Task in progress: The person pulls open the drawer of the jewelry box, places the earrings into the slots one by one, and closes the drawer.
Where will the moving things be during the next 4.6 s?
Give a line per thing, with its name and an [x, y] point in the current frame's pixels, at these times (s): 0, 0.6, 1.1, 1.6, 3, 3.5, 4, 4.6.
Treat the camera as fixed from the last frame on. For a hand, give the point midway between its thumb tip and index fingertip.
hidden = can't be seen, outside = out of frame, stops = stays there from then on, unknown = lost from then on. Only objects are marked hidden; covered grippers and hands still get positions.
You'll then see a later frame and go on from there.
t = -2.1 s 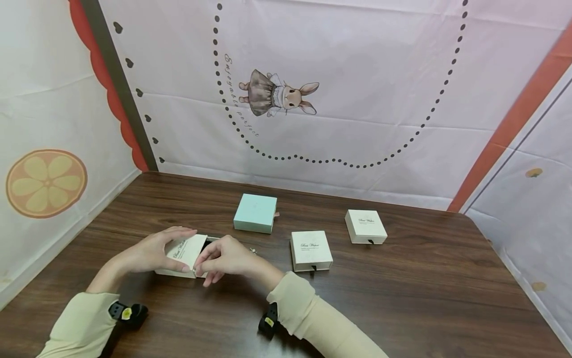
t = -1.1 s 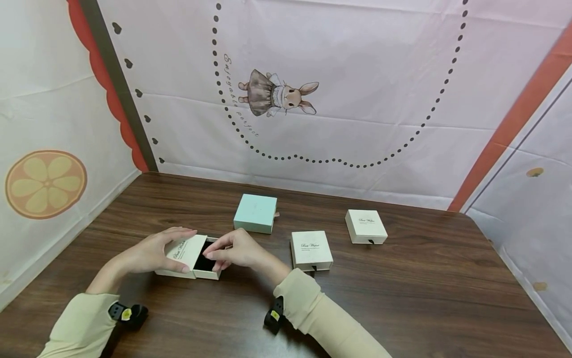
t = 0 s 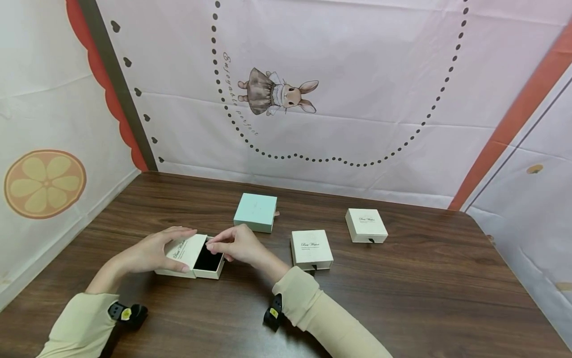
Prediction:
round silver earring: [207, 244] [204, 255] [205, 258] hidden [205, 260] [205, 260] [205, 260] hidden
right hand: [202, 248] [201, 256] [199, 260] [200, 264] [223, 254] [220, 255] [214, 255] [204, 253]

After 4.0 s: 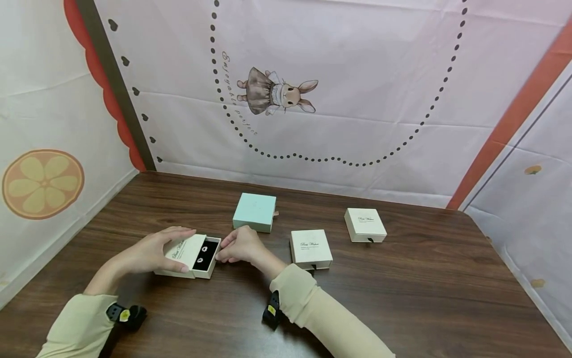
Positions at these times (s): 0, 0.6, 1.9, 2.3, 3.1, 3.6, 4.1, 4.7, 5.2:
cream jewelry box with sliding drawer: [185, 256] [181, 256] [172, 255] stops
cream jewelry box with sliding drawer: [310, 249] [310, 249] [310, 249] [310, 249] [310, 249] [314, 250] [325, 251] stops
right hand: [214, 255] [203, 253] [239, 224] [248, 223] [282, 234] [291, 245] [296, 237] [272, 209] [274, 208]

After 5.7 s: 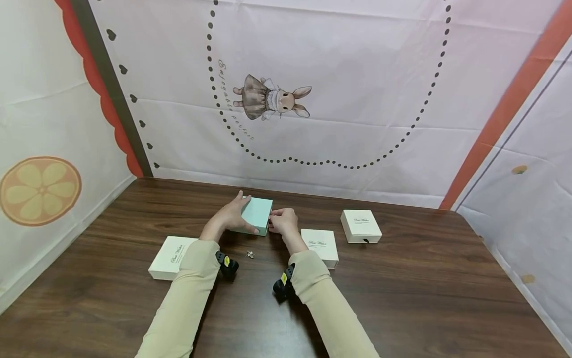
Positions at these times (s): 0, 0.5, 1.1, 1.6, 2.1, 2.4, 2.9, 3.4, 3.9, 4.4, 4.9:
small pale stud earring: [250, 253] [250, 253] [250, 253] [250, 253] [250, 253] [250, 253] [250, 253] [247, 253] [248, 252] [258, 238] [269, 217]
right hand: [265, 216] [266, 219] [273, 221] [280, 222] [282, 223] [274, 226] [249, 247] [242, 256] [246, 249] [252, 239] [264, 219]

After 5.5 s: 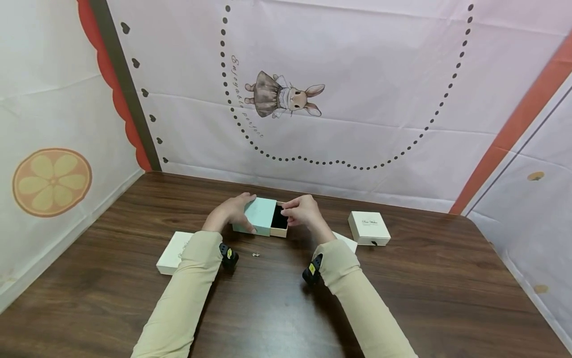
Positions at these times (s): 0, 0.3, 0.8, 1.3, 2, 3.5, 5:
small pale stud earring: [256, 255] [256, 255] [256, 255] [256, 255] [256, 255] [255, 256] [265, 236]
right hand: [278, 211] [274, 212] [272, 212] [272, 213] [273, 214] [249, 256] [263, 236]

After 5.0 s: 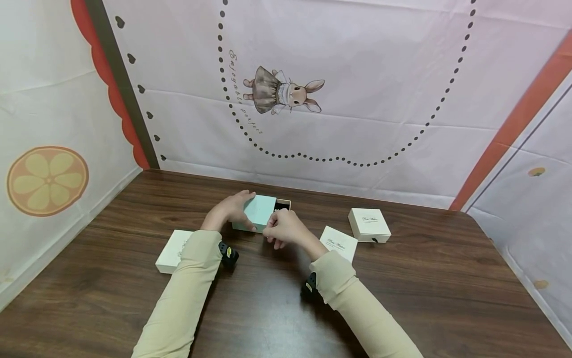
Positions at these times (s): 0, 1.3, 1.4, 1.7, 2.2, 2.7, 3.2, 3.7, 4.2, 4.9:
small pale stud earring: [265, 234] [277, 210] [277, 211] [276, 212] [276, 214] [276, 218] stops
right hand: [263, 234] [274, 214] [274, 215] [272, 217] [272, 216] [271, 220] [272, 215] [271, 217] [272, 216] [284, 207]

